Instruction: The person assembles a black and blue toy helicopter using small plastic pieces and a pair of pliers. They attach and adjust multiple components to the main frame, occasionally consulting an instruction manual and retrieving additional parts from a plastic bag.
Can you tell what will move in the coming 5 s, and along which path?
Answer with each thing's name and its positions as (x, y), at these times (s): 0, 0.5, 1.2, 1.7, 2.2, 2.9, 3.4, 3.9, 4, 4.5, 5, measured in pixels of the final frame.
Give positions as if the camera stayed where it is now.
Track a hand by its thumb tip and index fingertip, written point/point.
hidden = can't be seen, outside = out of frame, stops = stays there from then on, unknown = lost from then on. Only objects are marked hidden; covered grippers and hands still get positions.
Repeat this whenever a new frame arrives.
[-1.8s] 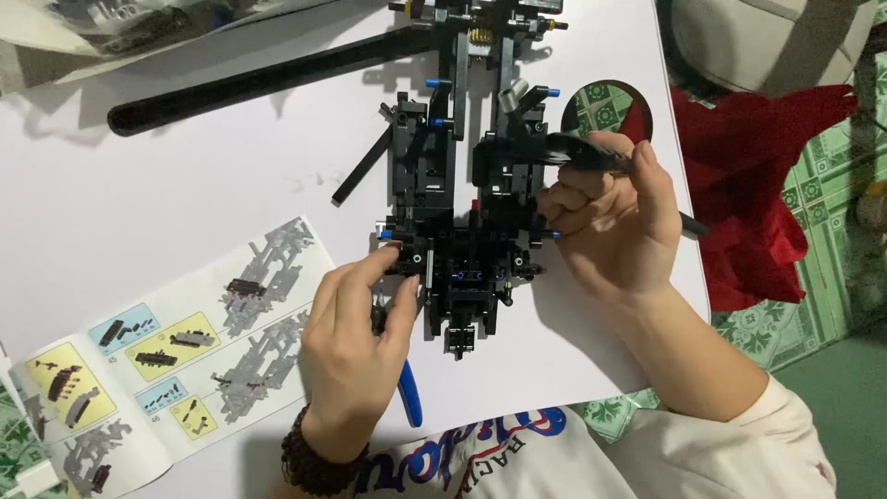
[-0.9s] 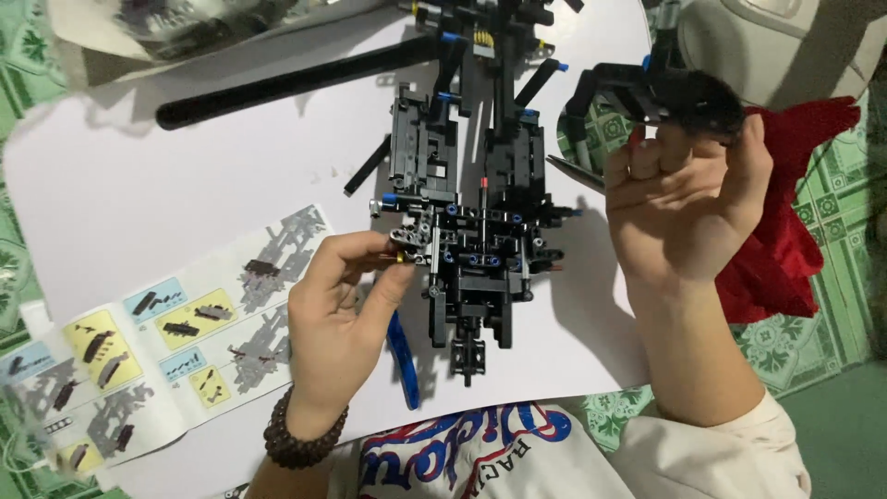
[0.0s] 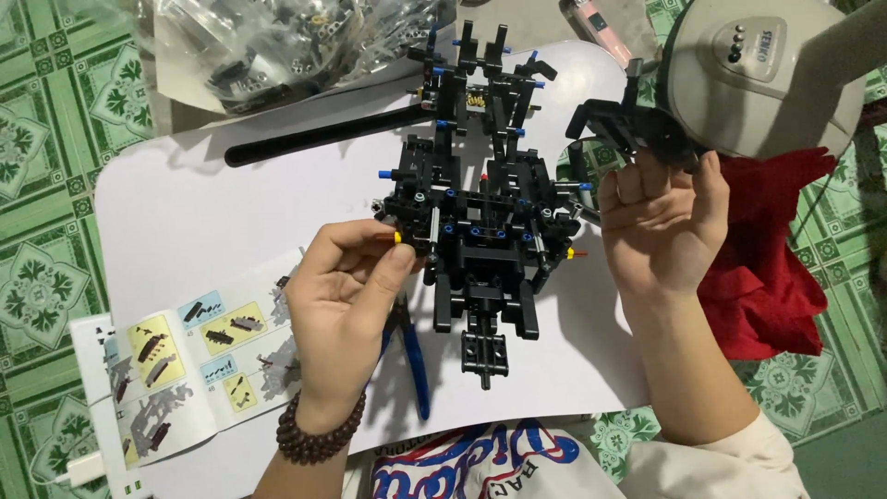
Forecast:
black brick model main frame: (477, 205) (477, 208) (464, 230) (461, 229) (464, 237) (453, 232) (456, 222) stops
flat black panel with blue pins: (638, 125) (622, 125) (555, 159) (544, 170) (480, 193) (462, 193) (520, 231) (419, 246) (418, 254) (466, 277) (461, 274)
curved black panel with blue pin: (668, 143) (656, 144) (571, 180) (550, 191) (454, 214) (437, 212) (495, 266) (419, 288) (418, 295) (469, 312) (463, 311)
left hand: (407, 257)/(394, 230) (405, 260)/(388, 230) (397, 305)/(385, 286) (401, 312)/(383, 282) (390, 302)/(392, 300) (400, 305)/(396, 304) (358, 313)/(374, 293) (368, 287)/(356, 246) (371, 295)/(357, 257) (431, 316)/(415, 267) (446, 331)/(422, 255)
right hand: (709, 160)/(680, 172) (694, 163)/(666, 144) (606, 222)/(603, 168) (592, 236)/(589, 178) (459, 305)/(495, 217) (427, 297)/(462, 217) (484, 352)/(523, 280) (508, 355)/(514, 280) (533, 325)/(541, 280) (524, 299)/(522, 279) (511, 303)/(515, 287)

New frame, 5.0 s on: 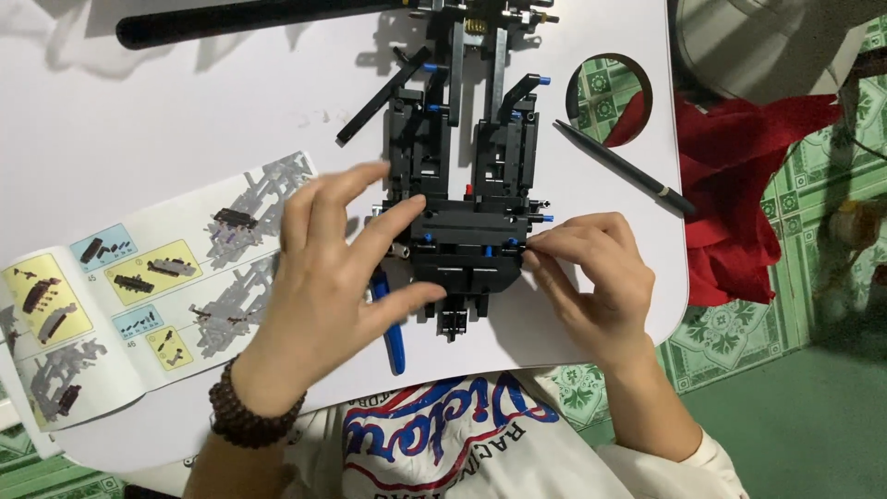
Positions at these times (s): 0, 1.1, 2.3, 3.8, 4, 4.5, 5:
black brick model main frame: (464, 155) (464, 155) (464, 155) (514, 151) (508, 151) (496, 154) (505, 202)
flat black panel with blue pins: (468, 225) (466, 232) (467, 244) (507, 209) (504, 210) (497, 199) (507, 187)
curved black panel with blue pin: (468, 270) (462, 275) (478, 286) (493, 266) (490, 265) (494, 251) (511, 228)
left hand: (446, 293)/(421, 199) (437, 290)/(442, 209) (456, 323)/(494, 236) (479, 321)/(551, 171) (475, 323)/(551, 174) (461, 309)/(521, 178) (470, 285)/(524, 167)
right hand: (523, 260)/(533, 245) (509, 275)/(509, 235) (539, 269)/(535, 228) (553, 326)/(659, 217) (557, 344)/(561, 218) (550, 340)/(517, 223) (567, 386)/(522, 234)

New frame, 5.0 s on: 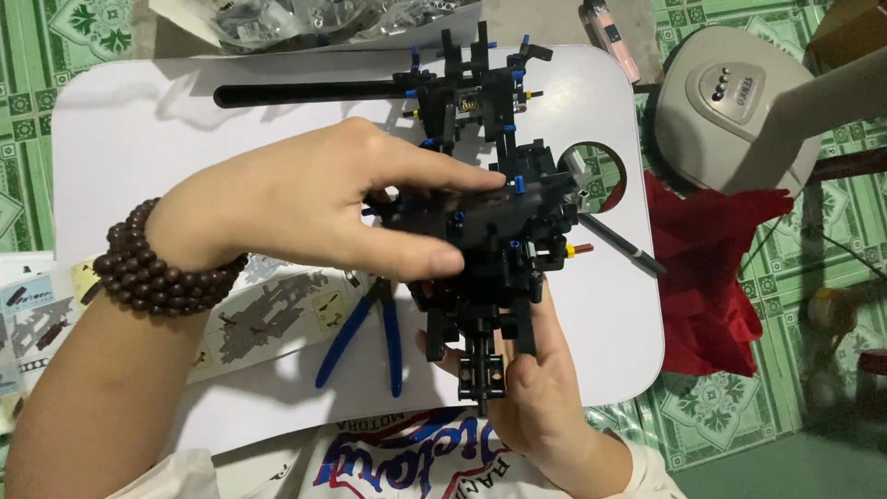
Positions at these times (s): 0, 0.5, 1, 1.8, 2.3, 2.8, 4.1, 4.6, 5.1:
black brick model main frame: (475, 222) (469, 239) (472, 236) (474, 232) (449, 206) (446, 217) stops
flat black panel with blue pins: (471, 198) (485, 174) (466, 147) (456, 162) (381, 288) (386, 304) (343, 395) (340, 381) (286, 367)
curved black panel with blue pin: (474, 229) (482, 199) (467, 174) (457, 183) (395, 326) (400, 347) (388, 394) (452, 384) (413, 387)
left hand: (441, 263)/(487, 191) (434, 196)/(482, 197) (427, 146)/(366, 173) (393, 195)/(438, 164) (386, 347)/(385, 249) (406, 381)/(369, 297) (333, 388)/(338, 394) (362, 392)/(353, 382) (293, 360)/(302, 362)
right hand: (517, 358)/(493, 256) (526, 375)/(487, 270) (535, 380)/(488, 272) (530, 369)/(504, 301) (491, 373)/(514, 317) (460, 399)/(453, 336) (405, 403)/(402, 388) (437, 408)/(435, 371) (411, 393)/(406, 373)

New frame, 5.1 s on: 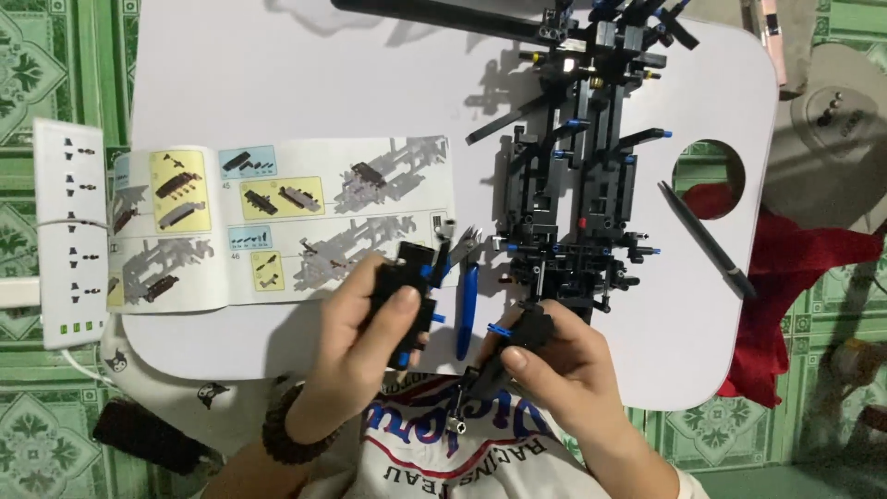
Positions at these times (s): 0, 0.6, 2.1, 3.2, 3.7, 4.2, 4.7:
flat black panel with blue pins: (405, 302) (463, 276) (574, 260) (577, 266) (574, 269) (577, 271) (583, 271)
curved black panel with blue pin: (513, 349) (588, 372) (554, 332) (551, 324) (548, 325) (557, 328) (555, 329)
left hand: (416, 298)/(418, 300) (465, 269)/(475, 284) (596, 245)/(590, 235) (595, 249)/(590, 242) (591, 255)/(591, 240) stops
right hand: (511, 355)/(506, 334) (611, 373)/(590, 346) (578, 353)/(595, 336) (570, 349)/(582, 334) (562, 344)/(593, 313) (570, 345)/(593, 318) (591, 341)/(602, 319)

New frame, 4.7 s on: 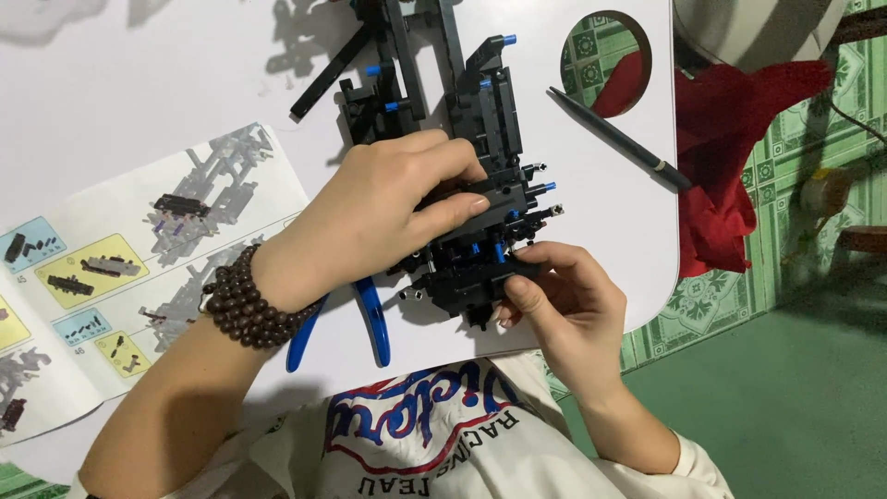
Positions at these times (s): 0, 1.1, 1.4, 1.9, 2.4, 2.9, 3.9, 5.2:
flat black panel with blue pins: (488, 208) (487, 221) (481, 213) (473, 214) stops
left hand: (476, 203)/(470, 184) (472, 204)/(450, 193) (460, 200)/(449, 190) (453, 209)/(449, 193) (433, 345)/(421, 268) (428, 290)/(424, 269) (335, 281)/(325, 269) outside
right hand: (511, 288)/(521, 257) (462, 309)/(479, 265) (472, 294)/(470, 264) (476, 305)/(470, 266) (476, 302)/(472, 266) (461, 306)/(472, 272) (465, 302)/(476, 263) unknown

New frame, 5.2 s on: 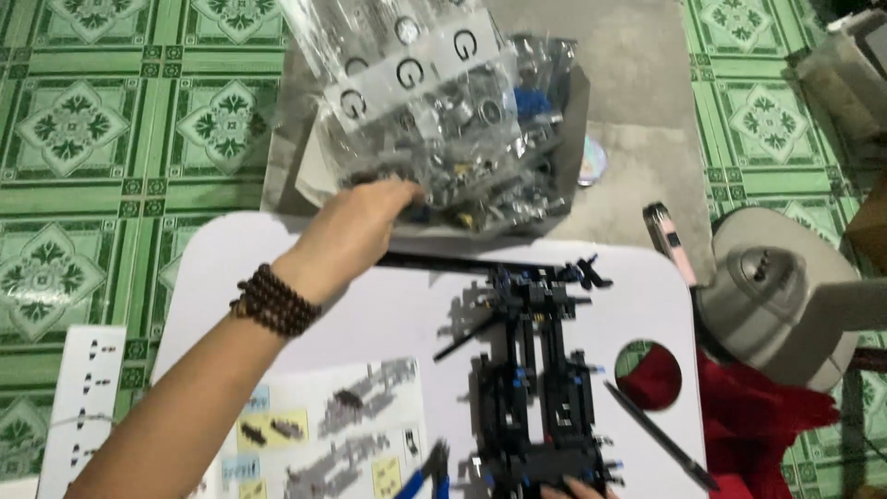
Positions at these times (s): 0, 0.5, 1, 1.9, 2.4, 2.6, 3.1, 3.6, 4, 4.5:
small blue connector pin: hidden hidden hidden (513, 462) (518, 472) (519, 476) (524, 484) (516, 467) (512, 478) hidden
left hand: (391, 206)/(416, 191) (395, 218)/(407, 215) (425, 233)/(407, 233) (505, 482)/(514, 469) (511, 486)/(520, 475) (508, 490)/(519, 480) (513, 481)/(511, 479) (502, 462)/(510, 455) (505, 485)/(510, 478) (512, 479)/(519, 477)

